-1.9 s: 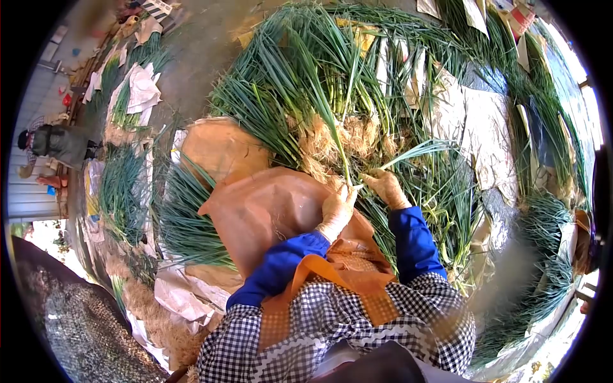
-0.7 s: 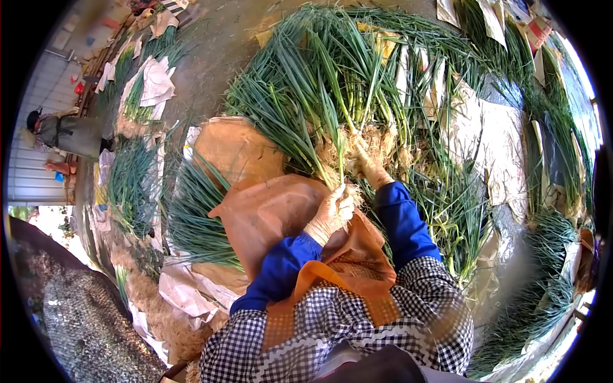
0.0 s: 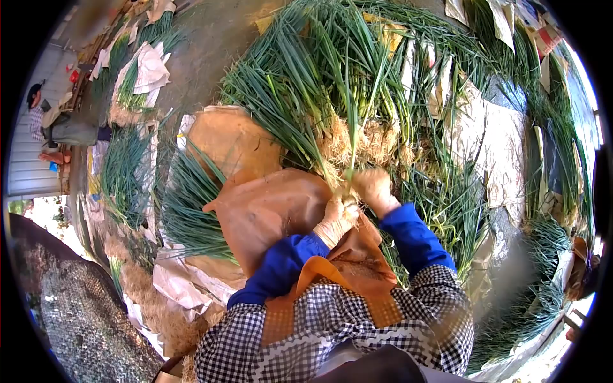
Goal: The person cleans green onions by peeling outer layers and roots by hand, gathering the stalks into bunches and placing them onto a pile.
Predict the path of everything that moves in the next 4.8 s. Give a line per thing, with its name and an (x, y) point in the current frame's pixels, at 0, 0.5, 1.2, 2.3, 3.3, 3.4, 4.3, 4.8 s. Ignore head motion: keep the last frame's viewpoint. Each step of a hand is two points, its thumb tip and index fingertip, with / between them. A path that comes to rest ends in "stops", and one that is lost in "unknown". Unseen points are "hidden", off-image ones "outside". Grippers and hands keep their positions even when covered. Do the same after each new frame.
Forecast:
bunch of green onions: (347, 129) (336, 126) (281, 115) (318, 137) (320, 141) (322, 141) (314, 103) (327, 126)
left hand: (339, 183)/(348, 191) (335, 178)/(345, 184) (329, 162)/(333, 159) (353, 190)/(357, 189) (361, 199)/(355, 184) (361, 202)/(357, 186) (341, 167)/(340, 155) (362, 180)/(360, 177)
right hand: (352, 176)/(361, 179) (351, 171)/(348, 164) (363, 115)/(371, 120) (372, 208)/(375, 208) (352, 189)/(358, 183) (357, 201)/(362, 198) (394, 111)/(397, 111) (396, 159)/(394, 162)

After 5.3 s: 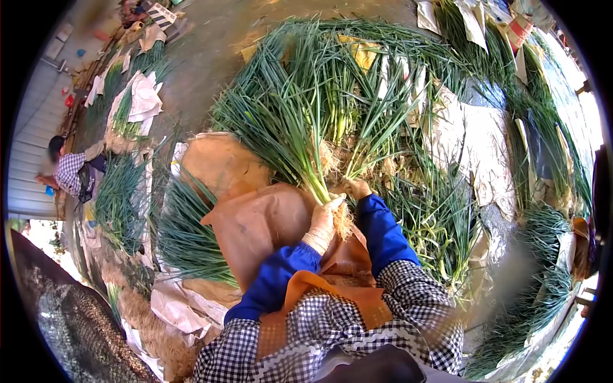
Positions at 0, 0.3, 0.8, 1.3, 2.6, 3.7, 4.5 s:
bunch of green onions: (299, 151) (307, 152) (311, 154) (306, 153) (312, 154) stops
left hand: (341, 198)/(337, 196) (354, 199)/(356, 195) (353, 202)/(352, 200) (351, 201)/(351, 200) (360, 197)/(361, 194) (351, 194)/(354, 192) (357, 197)/(355, 195)
right hand: (345, 180)/(343, 181) (361, 195)/(360, 197) (395, 203)/(403, 198) (362, 200)/(363, 196) (405, 178)/(400, 173) (389, 210)/(388, 208) (368, 166)/(371, 163)

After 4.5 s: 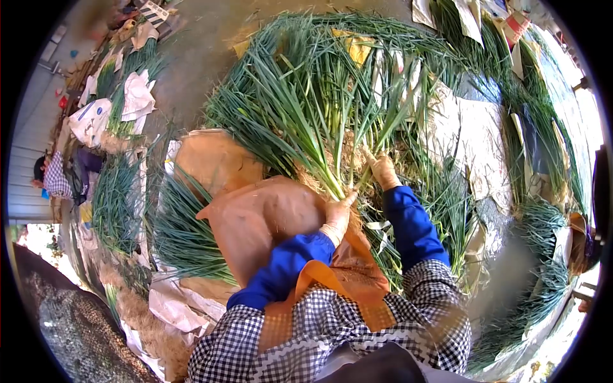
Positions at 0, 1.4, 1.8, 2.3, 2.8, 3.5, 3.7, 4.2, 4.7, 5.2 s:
bunch of green onions: (306, 148) (306, 152) (313, 150) (307, 144) (304, 145) (304, 150) (308, 149) (305, 150) (311, 136) (316, 153)
left hand: (353, 193)/(351, 190) (352, 192)/(352, 194) (356, 199)/(358, 195) (345, 191)/(350, 186) (353, 195)/(352, 188) (345, 195)/(350, 195) (347, 196)/(352, 195) (345, 196)/(350, 195) (347, 193)/(354, 185) (364, 205)/(361, 201)
right hand: (363, 161)/(366, 158) (381, 197)/(379, 201) (361, 179)/(357, 184) (365, 147)/(365, 151) (366, 161)/(364, 165) (365, 176)/(362, 187) (365, 168)/(358, 174) (383, 206)/(384, 214) (383, 138)/(389, 142) (363, 176)/(362, 184)

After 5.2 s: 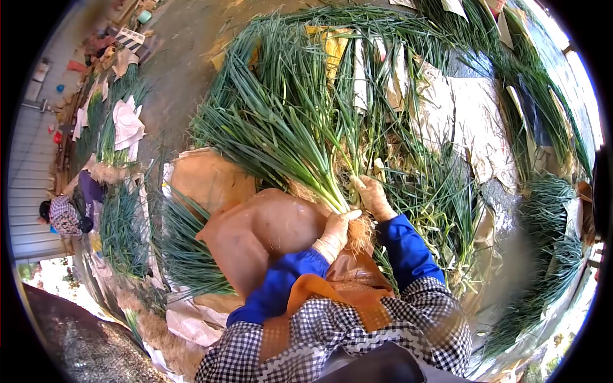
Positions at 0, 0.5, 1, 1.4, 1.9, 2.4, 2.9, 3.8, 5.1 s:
bunch of green onions: (302, 163) (301, 168) (294, 166) (295, 164) (291, 169) (299, 164) (168, 141) (292, 180) (295, 181)
left hand: (358, 210)/(355, 206) (345, 205)/(349, 203) (340, 203)/(344, 200) (342, 205)/(347, 204) (338, 207)/(345, 204) (335, 208)/(339, 207) (209, 191)/(220, 156) (349, 219)/(349, 214) (329, 220)/(343, 217)
right hand: (353, 180)/(353, 188) (384, 201)/(391, 197) (391, 212)/(390, 219) (337, 167)/(335, 157) (466, 133)/(470, 135) (335, 173)/(334, 167) (364, 140)/(368, 145) (358, 202)/(364, 205) (353, 176)/(340, 185)

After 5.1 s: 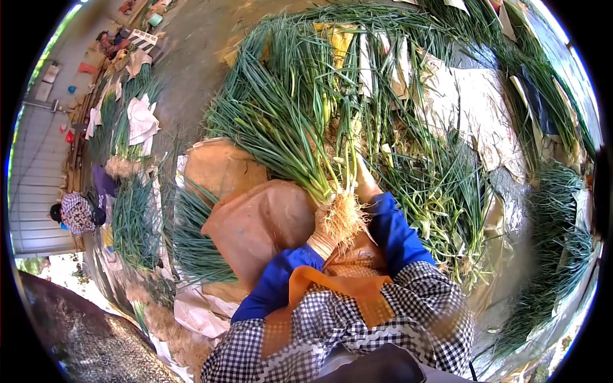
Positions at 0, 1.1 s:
left hand: (335, 196)/(349, 193) (349, 208)/(361, 203)
right hand: (357, 155)/(346, 165) (411, 187)/(408, 197)

